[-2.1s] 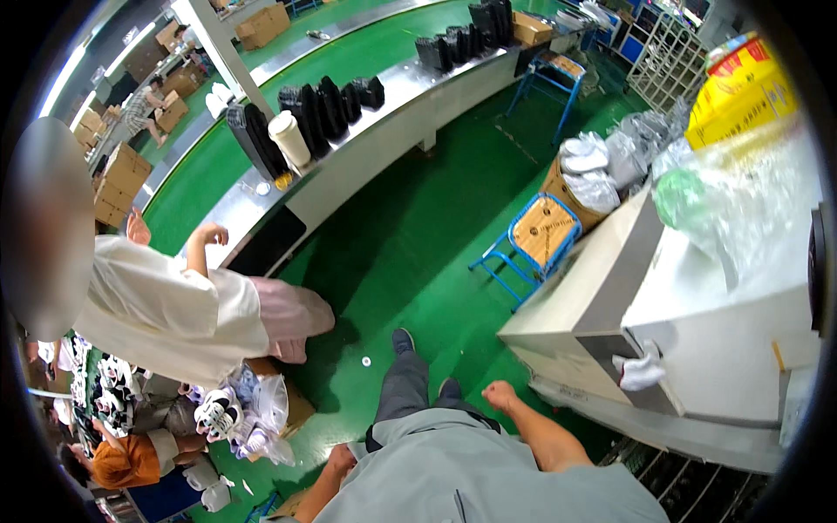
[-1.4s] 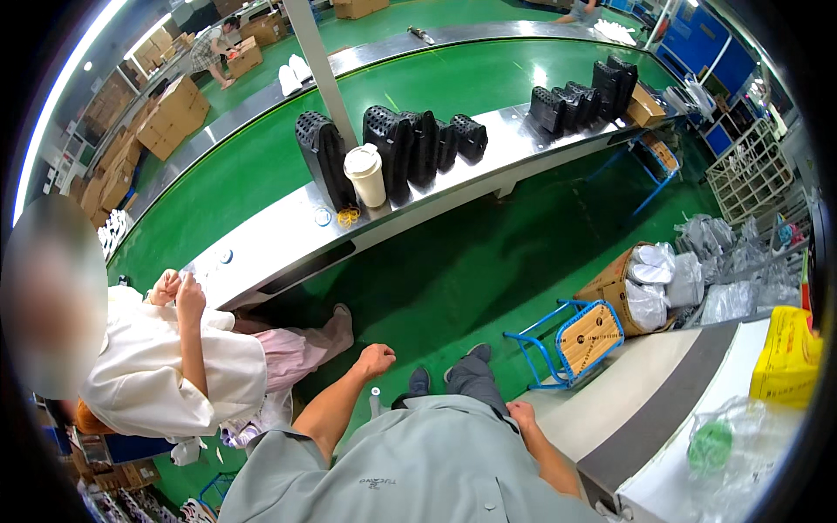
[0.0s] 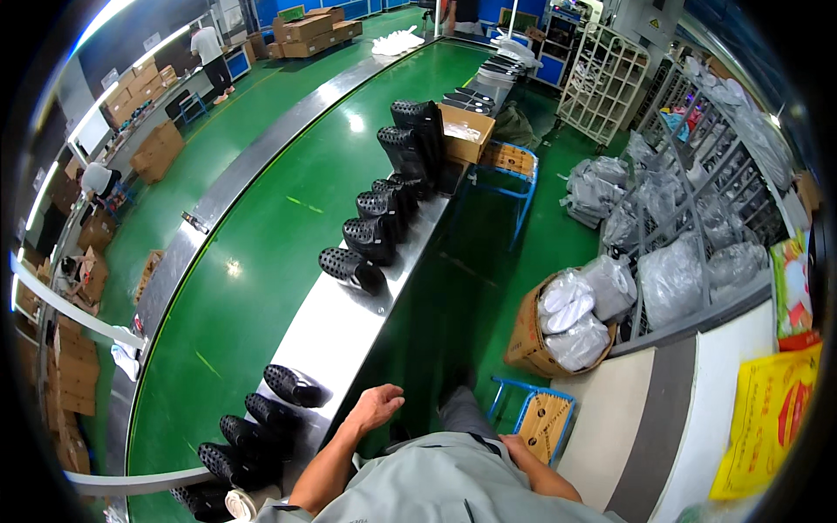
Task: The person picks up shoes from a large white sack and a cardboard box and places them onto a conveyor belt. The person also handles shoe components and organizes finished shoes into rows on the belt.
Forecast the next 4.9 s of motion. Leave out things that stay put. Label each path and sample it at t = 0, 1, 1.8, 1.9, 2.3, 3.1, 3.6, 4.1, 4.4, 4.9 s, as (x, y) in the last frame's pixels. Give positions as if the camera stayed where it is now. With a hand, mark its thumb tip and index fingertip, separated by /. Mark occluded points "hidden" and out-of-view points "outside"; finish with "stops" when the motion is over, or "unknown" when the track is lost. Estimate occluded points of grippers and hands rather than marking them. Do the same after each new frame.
black perforated shoe insert: (412, 186) (412, 186) (401, 196) (403, 198) (403, 198) (439, 204) (423, 213) stops
left hand: (400, 400)/(398, 391) (353, 206)/(358, 228) (390, 192)/(379, 196) (393, 196)/(382, 196) (385, 200)/(384, 203) (370, 189)/(370, 184) (401, 205)/(414, 209) (402, 208)/(414, 215) stops
right hand: (496, 436)/(494, 440) (504, 380)/(502, 386) (502, 392)/(501, 397) (500, 373)/(502, 380) (424, 218)/(438, 195) (442, 222)/(448, 216) (455, 225)/(434, 237) stops

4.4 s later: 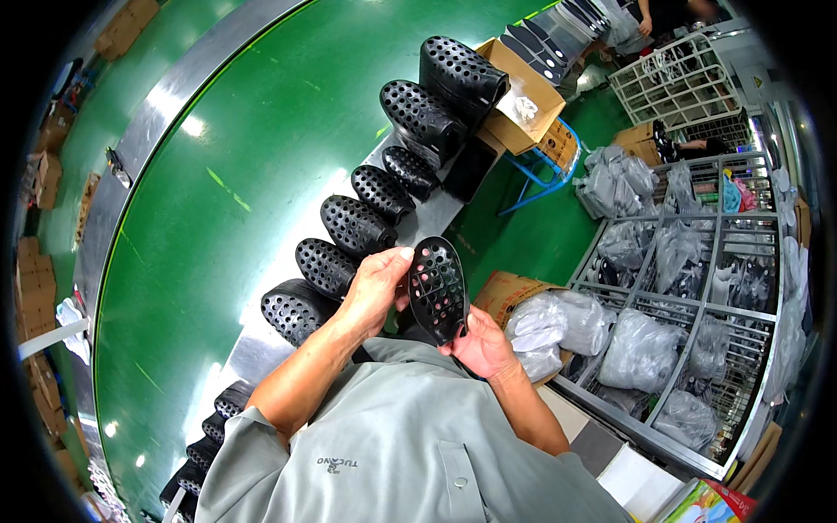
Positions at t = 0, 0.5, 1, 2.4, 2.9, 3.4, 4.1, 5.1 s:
black perforated shoe insert: (438, 288) (440, 288) (454, 267) (415, 176) (415, 176) hidden hidden hidden
left hand: (410, 250)/(425, 268) (411, 250)/(425, 269) (405, 255)/(414, 257) (495, 309)/(494, 298) (563, 287)/(560, 276) (597, 214)/(597, 208) (654, 52)/(665, 29) outside
right hand: (474, 315)/(446, 304) (474, 316)/(447, 302) (474, 308)/(462, 284) (621, 278)/(628, 276) (691, 255)/(696, 250) (708, 235)/(712, 236) (717, 98)/(734, 97) (593, 45)/(589, 38)

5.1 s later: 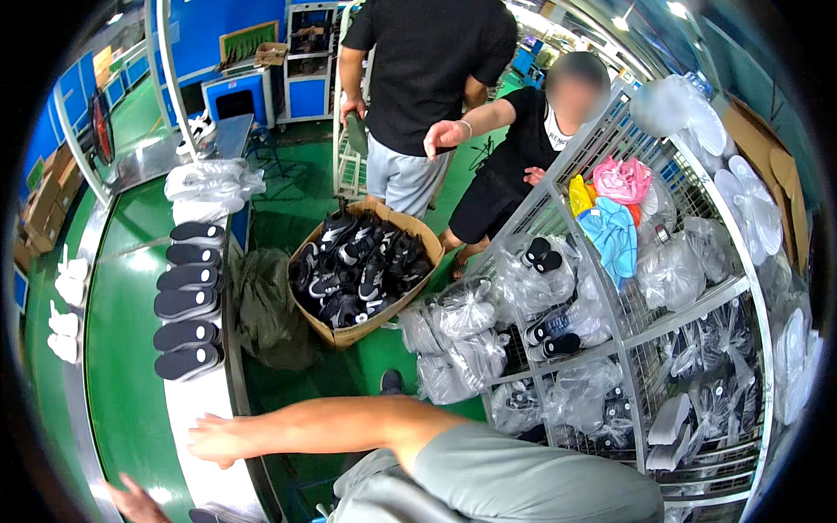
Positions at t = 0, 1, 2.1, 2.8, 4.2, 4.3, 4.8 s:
black and grey sneaker: hidden hidden (367, 279) (367, 279) (381, 297) (382, 293) (380, 264)
left hand: (122, 475)/(102, 481) (159, 472)/(140, 464) (254, 469)/(221, 453) (255, 475)/(220, 456) (261, 472)/(247, 470) (305, 397)/(294, 392) (362, 294)/(352, 296)
right hand: (223, 463)/(210, 453) (253, 438)/(251, 428) (339, 342)/(341, 342) (389, 307)/(384, 303) (384, 279)/(387, 276) (391, 272)/(397, 268) (395, 242)/(398, 242)

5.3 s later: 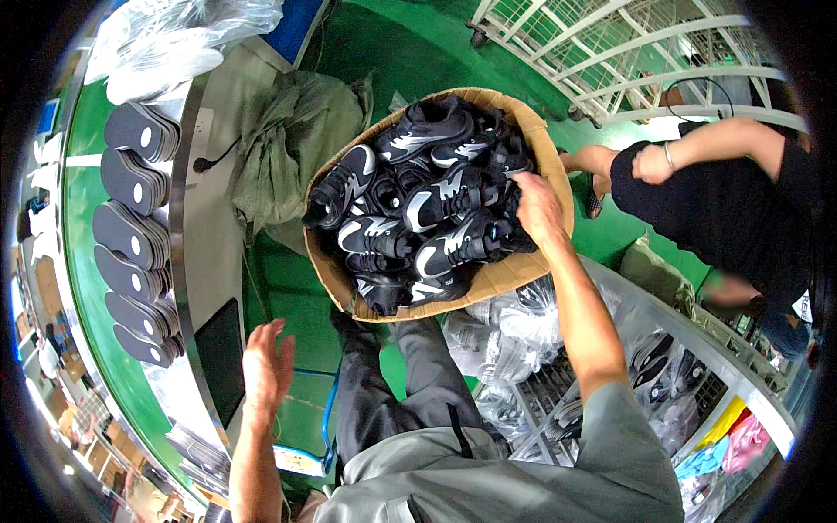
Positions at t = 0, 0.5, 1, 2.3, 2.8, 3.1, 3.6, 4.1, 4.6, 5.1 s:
black and grey sneaker: (464, 245) (461, 268) (461, 268) hidden hidden hidden hidden hidden hidden hidden
pair of black and grey sneakers: (447, 197) (449, 196) (416, 157) (136, 416) (135, 413) (141, 406) (125, 384) (114, 366) (123, 373) (106, 426)
left hand: (287, 342)/(280, 323) (331, 402)/(326, 390) (349, 403)/(343, 393) (131, 418)/(127, 387) (181, 425)/(171, 422) (200, 399)/(176, 386) (155, 371)/(151, 372) (140, 355)/(133, 351) (146, 359)/(142, 354) (131, 470)/(124, 468)
right hand: (527, 199)/(519, 179) (498, 176)/(477, 165) (463, 133)/(461, 124) (166, 430)/(168, 425) (178, 404)/(165, 390) (178, 374)/(172, 359) (191, 394)/(192, 382) (269, 360)/(271, 349) (245, 354)/(250, 349) (320, 364)/(329, 353)

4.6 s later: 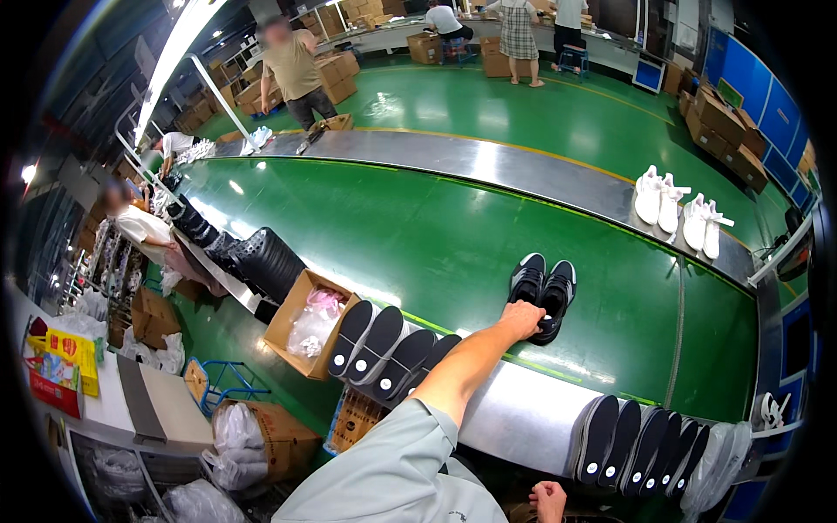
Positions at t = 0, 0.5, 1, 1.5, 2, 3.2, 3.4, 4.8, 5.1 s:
pair of black and grey sneakers: (541, 295) (588, 378) outside outside hidden hidden hidden hidden outside
left hand: (537, 332)/(537, 319) (566, 430)/(573, 418) outside outside (387, 506)/(378, 504) (399, 522)/(395, 519) outside (477, 495)/(472, 495) (514, 518)/(510, 511)
right hand: (538, 487)/(536, 485) outside outside outside unknown

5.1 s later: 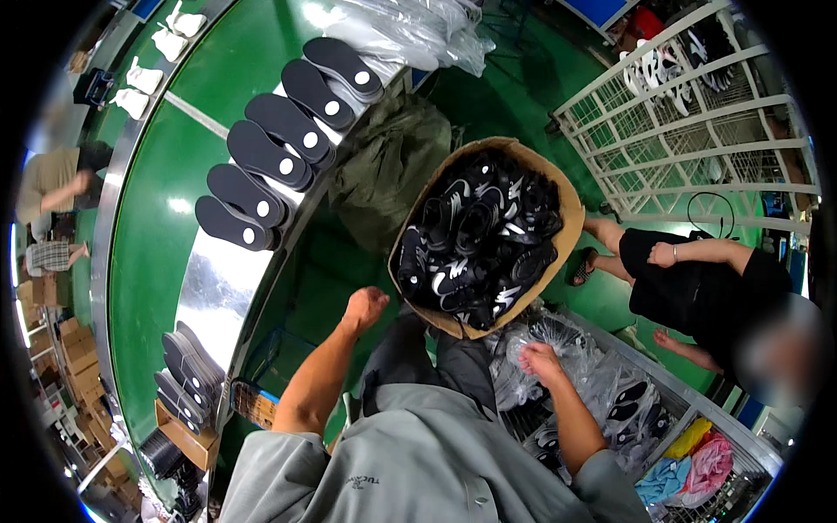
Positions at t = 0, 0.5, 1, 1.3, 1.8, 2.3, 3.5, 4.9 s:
pair of black and grey sneakers: (463, 220) (459, 210) (467, 216) (455, 242) (259, 282) (152, 267) (161, 246) (161, 246)
left hand: (385, 297)/(380, 298) (304, 380)/(304, 378) (298, 368)/(299, 364) (344, 350)/(341, 333) (239, 289)/(274, 266) (147, 275)/(152, 268) (167, 277)/(147, 268) (317, 361)/(315, 352)
right hand: (521, 350)/(520, 351) (431, 229)/(436, 207) (432, 245)/(442, 228) (444, 285)/(448, 272) (317, 365)/(323, 358) (195, 292)/(180, 283) (175, 281)/(178, 257) (512, 236)/(520, 223)

